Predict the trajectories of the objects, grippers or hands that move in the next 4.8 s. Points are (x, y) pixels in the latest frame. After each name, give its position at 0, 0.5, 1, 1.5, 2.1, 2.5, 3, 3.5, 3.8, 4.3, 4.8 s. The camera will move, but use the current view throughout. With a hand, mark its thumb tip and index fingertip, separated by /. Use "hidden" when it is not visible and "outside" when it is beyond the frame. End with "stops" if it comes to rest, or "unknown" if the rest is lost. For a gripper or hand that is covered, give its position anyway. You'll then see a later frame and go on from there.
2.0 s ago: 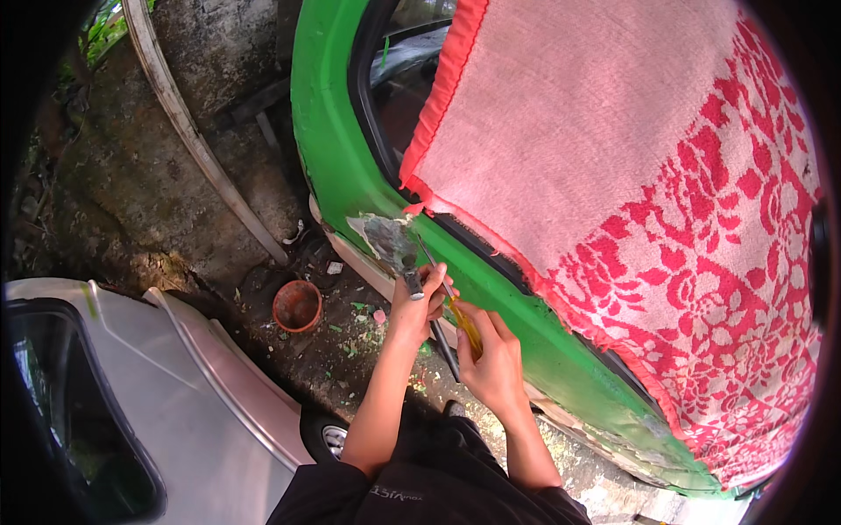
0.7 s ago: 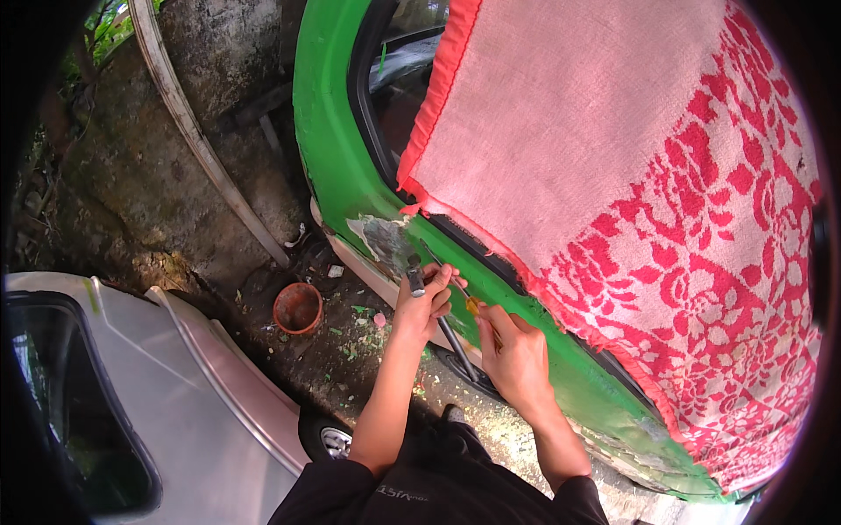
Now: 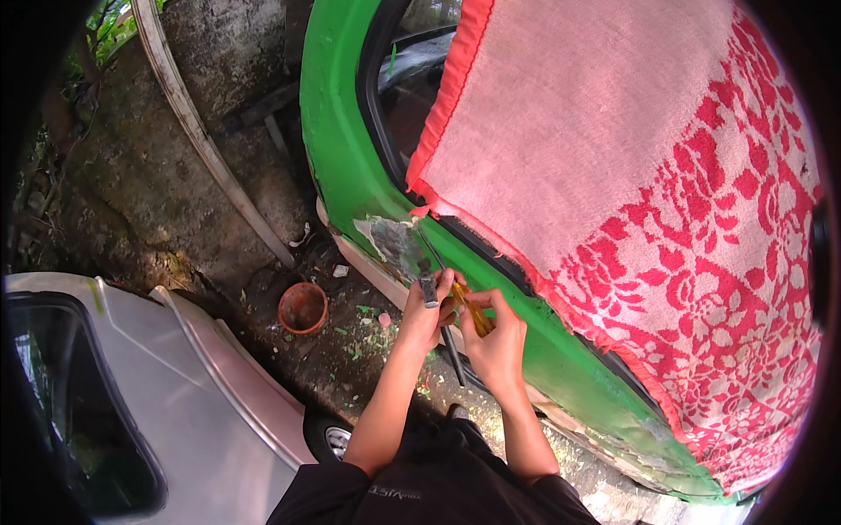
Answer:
metal hammer with dark handle: (439, 319) (452, 338) (460, 330) (469, 314) (535, 358) (530, 373) (523, 390) (532, 386) (513, 370) (534, 380) (522, 380)
left hand: (447, 271)/(459, 281) (474, 308)/(476, 299) (474, 287)/(480, 286) (458, 286)/(467, 273) (457, 281)/(472, 261) (445, 278)/(454, 266) (443, 268)/(454, 265) (447, 259)/(460, 259) (453, 253)/(463, 252) (447, 252)/(456, 253) (444, 270)/(459, 275)
right hand: (469, 309)/(476, 299) (519, 302)/(516, 301) (463, 354)/(464, 345) (476, 340)/(470, 334) (531, 382)/(515, 371) (530, 390)/(526, 367) (521, 398)/(511, 386) (525, 392)/(519, 380) (506, 368)/(499, 369) (527, 378)/(524, 376) (520, 381)/(514, 378)

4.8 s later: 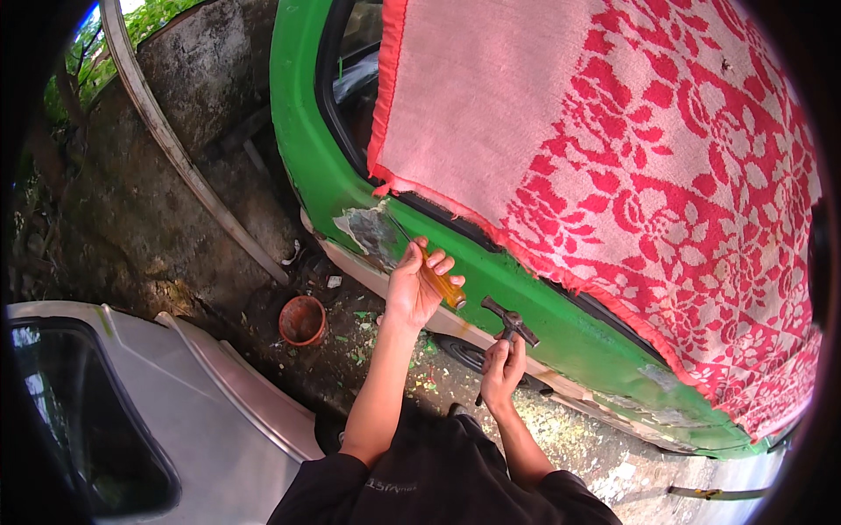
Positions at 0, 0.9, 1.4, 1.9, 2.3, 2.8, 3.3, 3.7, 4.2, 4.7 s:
metal hammer with dark handle: (506, 340) (478, 340) (476, 342) (494, 333) (546, 352) (496, 344) (526, 351) (532, 354) (542, 341) (519, 349)
left hand: (411, 242)/(424, 244) (399, 224)/(413, 230) (407, 231)/(421, 236) (413, 225)/(428, 227) (411, 223)/(423, 224) (401, 247)/(422, 251) (397, 241)/(414, 246) (401, 230)/(416, 237) (405, 222)/(422, 225) (407, 233)/(424, 242)
right hand: (503, 340)/(498, 339) (475, 346)/(473, 347) (469, 344)/(469, 339) (490, 337)/(481, 340) (540, 357)/(527, 345) (496, 343)/(486, 351) (525, 361)/(514, 359) (525, 362)/(517, 353) (535, 347)/(525, 339) (516, 353)/(506, 349)

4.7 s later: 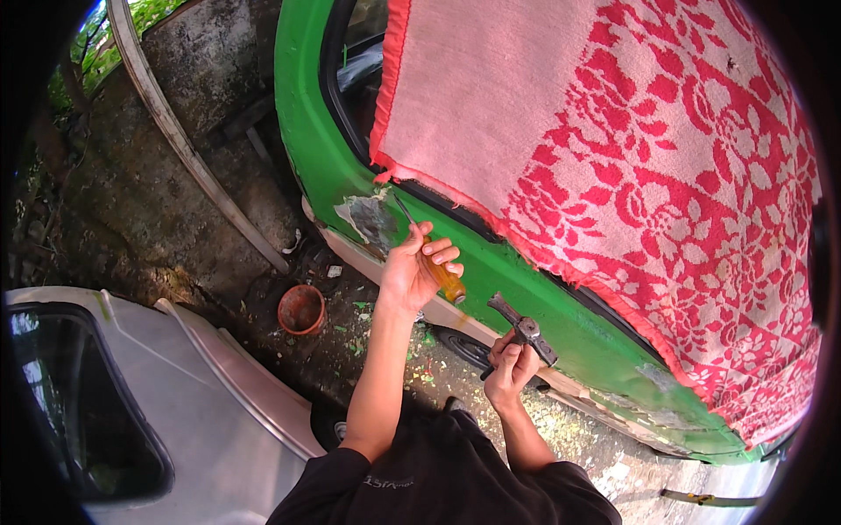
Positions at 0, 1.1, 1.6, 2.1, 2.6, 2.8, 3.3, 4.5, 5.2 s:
yellow-handled screwdriver: (432, 266) (445, 248) (445, 254) (448, 247) (446, 246) (445, 247) (429, 255) (395, 281) (398, 280)
metal hammer with dark handle: (518, 341) (526, 339) (562, 350) (505, 313) (518, 317) (585, 344) (531, 319) (527, 331) (523, 332)
left hand: (409, 221)/(425, 230) (431, 206)/(423, 219) (429, 206)/(427, 221) (434, 204)/(430, 216) (434, 204)/(428, 214) (433, 207)/(426, 219) (414, 208)/(415, 221) (389, 238)/(398, 248) (386, 235)/(392, 243)
right hand: (515, 346)/(505, 341) (517, 340)/(511, 328) (559, 362)/(543, 344) (494, 314)/(498, 315) (514, 320)/(507, 321) (588, 352)/(567, 340) (528, 322)/(516, 321) (528, 331)/(513, 337) (524, 331)/(509, 336)

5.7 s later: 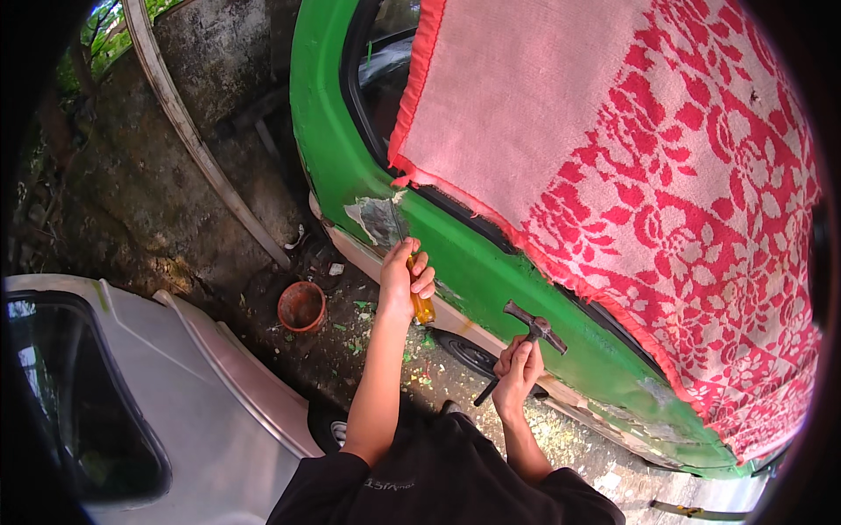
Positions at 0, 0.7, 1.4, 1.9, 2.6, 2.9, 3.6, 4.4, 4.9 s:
yellow-handled screwdriver: (414, 282) (412, 287) (419, 282) (426, 272) (436, 267) (437, 256) (428, 269) (419, 270) (392, 286)
metal hammer with dark handle: (528, 341) (517, 346) (511, 350) (523, 389) (542, 375) (557, 358) (552, 349) (525, 379) (490, 345)
left hand: (410, 238)/(417, 249) (405, 242)/(411, 259) (408, 233)/(408, 249) (412, 223)/(409, 240) (420, 220)/(417, 233) (421, 214)/(417, 226) (416, 224)/(414, 237) (410, 224)/(404, 235) (386, 262)/(394, 266)
right hand: (530, 342)/(514, 351) (517, 347)/(500, 352) (512, 350)/(496, 354) (510, 373)/(501, 369) (524, 362)/(512, 371) (549, 363)/(531, 358) (549, 356)/(529, 353) (501, 360)/(493, 354) (484, 339)/(480, 349)

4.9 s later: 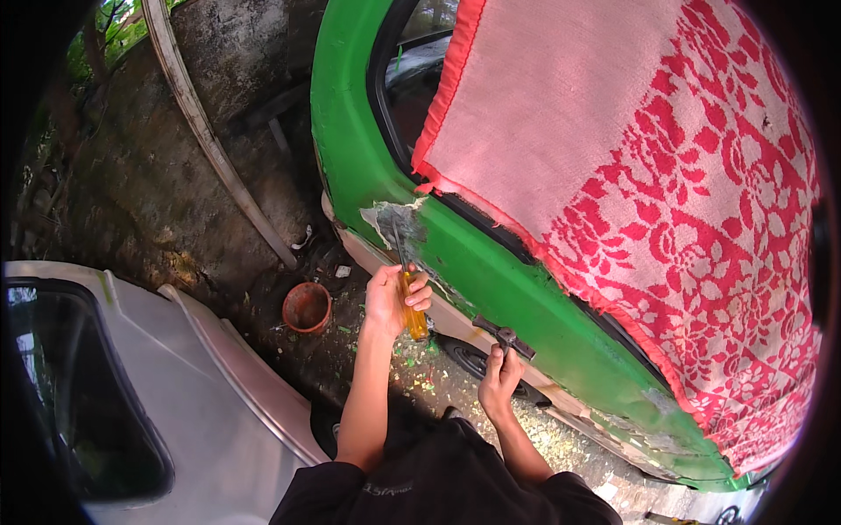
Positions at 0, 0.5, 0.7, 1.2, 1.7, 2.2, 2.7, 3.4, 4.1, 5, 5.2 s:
yellow-handled screwdriver: (409, 291) (387, 306) (383, 304) (399, 288) (398, 277) (392, 271) (401, 279) (404, 273) (392, 272) stops
metal hammer with dark handle: (503, 352) (468, 349) (461, 348) (451, 325) (458, 314) (450, 322) (447, 323) (487, 355) (461, 333) (460, 330) (454, 338)
left hand: (404, 267)/(412, 271) (379, 282)/(393, 281) (378, 282)/(387, 286) (391, 268)/(404, 278) (386, 252)/(398, 265) (382, 242)/(389, 251) (391, 250)/(398, 260) (393, 244)/(399, 253) (388, 246)/(391, 257) stops
right hand: (498, 346)/(492, 356) (463, 346)/(459, 357) (455, 345)/(449, 357) (449, 323)/(441, 327) (458, 316)/(449, 320) (445, 327)/(443, 327) (441, 329)/(441, 326) (463, 337)/(462, 340) (450, 330)/(451, 333) (446, 325)/(450, 325) (442, 330)/(446, 329)

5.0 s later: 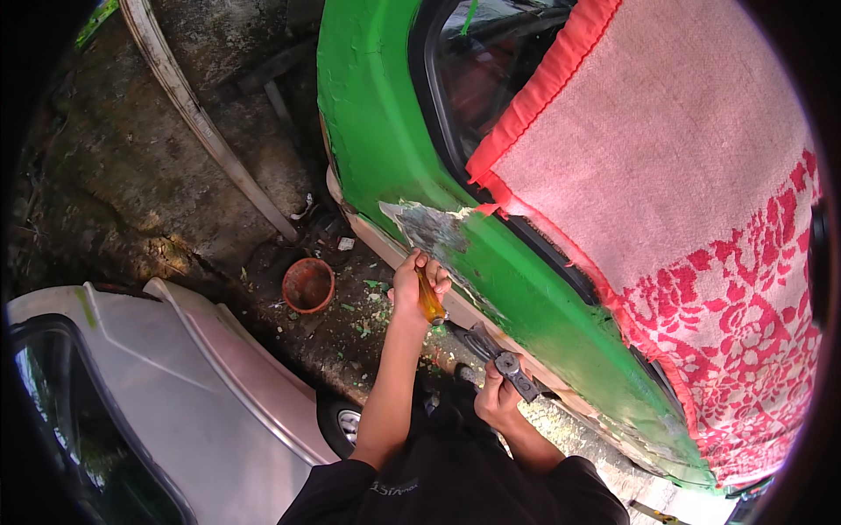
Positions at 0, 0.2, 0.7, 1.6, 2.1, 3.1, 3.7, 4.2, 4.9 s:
yellow-handled screwdriver: (423, 282) (418, 282) (421, 283) (417, 271) (415, 272) (406, 264) (407, 274) (406, 268) (400, 274)
metal hammer with dark handle: (503, 367) (498, 378) (486, 381) (470, 369) (465, 346) (461, 363) (461, 371) (441, 342) (465, 360)
left hand: (418, 248)/(421, 263) (415, 246)/(416, 262) (415, 247)/(418, 262) (411, 235)/(412, 251) (410, 233)/(412, 248) (408, 234)/(404, 244) (410, 241)/(408, 253) (410, 241)/(409, 251) (405, 238)/(402, 250)
right hand: (488, 361)/(492, 360) (483, 367)/(488, 367) (478, 373)/(480, 366) (459, 363)/(469, 354) (464, 348)/(470, 345) (467, 367)/(470, 339) (462, 369)/(465, 343) (456, 359)/(450, 333) (470, 362)/(470, 338)

